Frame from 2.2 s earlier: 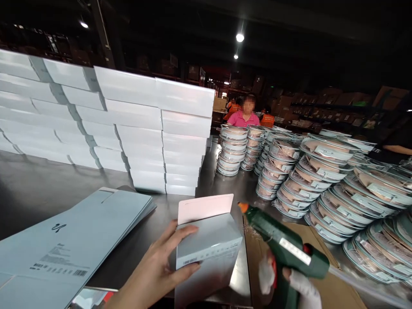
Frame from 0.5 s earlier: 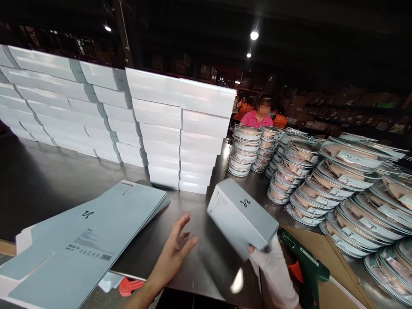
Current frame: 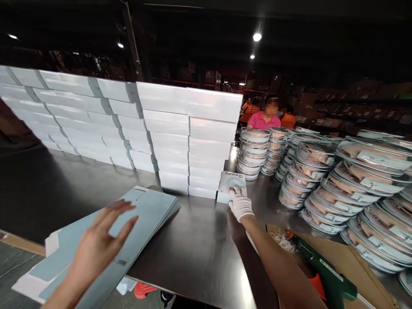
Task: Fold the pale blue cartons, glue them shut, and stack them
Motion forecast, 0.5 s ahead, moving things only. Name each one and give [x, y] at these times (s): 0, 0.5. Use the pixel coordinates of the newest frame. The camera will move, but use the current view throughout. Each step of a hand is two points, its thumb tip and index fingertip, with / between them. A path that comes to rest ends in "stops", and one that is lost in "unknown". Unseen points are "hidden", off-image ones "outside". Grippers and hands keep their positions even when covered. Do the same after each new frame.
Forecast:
left hand: [138, 216]/[135, 210] [104, 202]/[86, 207]
right hand: [230, 203]/[230, 191] [230, 225]/[231, 211]

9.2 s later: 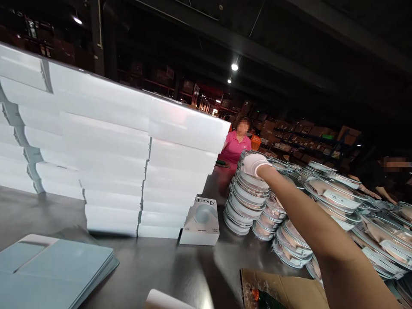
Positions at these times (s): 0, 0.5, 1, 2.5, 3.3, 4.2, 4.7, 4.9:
green hot glue gun: [270, 301] [270, 301] [270, 301] hidden hidden outside outside outside
round product in clear packaging: [253, 165] [271, 175] outside hidden hidden hidden hidden hidden
right hand: [237, 167]/[240, 163] [280, 175]/[277, 178] [281, 250]/[272, 268] unknown

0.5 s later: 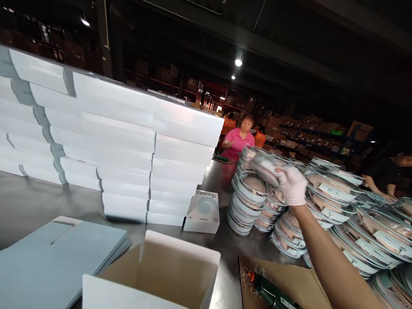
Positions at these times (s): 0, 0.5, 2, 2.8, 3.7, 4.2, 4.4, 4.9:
pale blue carton: hidden outside outside [196, 285] [188, 302] outside outside [245, 221]
green hot glue gun: [276, 296] [276, 296] hidden hidden [264, 295] outside stops
round product in clear packaging: [267, 168] [248, 291] hidden hidden hidden hidden hidden hidden
right hand: [276, 168]/[274, 170] [262, 223]/[258, 241] unknown

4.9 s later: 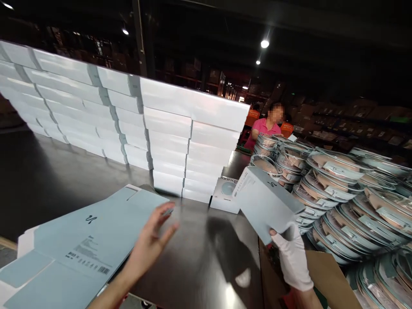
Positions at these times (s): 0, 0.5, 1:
pale blue carton: [267, 203] [239, 191] [233, 184]
left hand: [179, 219]/[175, 206] [131, 185]/[125, 181] [153, 161]/[153, 163]
right hand: [270, 226]/[273, 215] [246, 208]/[246, 194] [237, 194]/[241, 187]

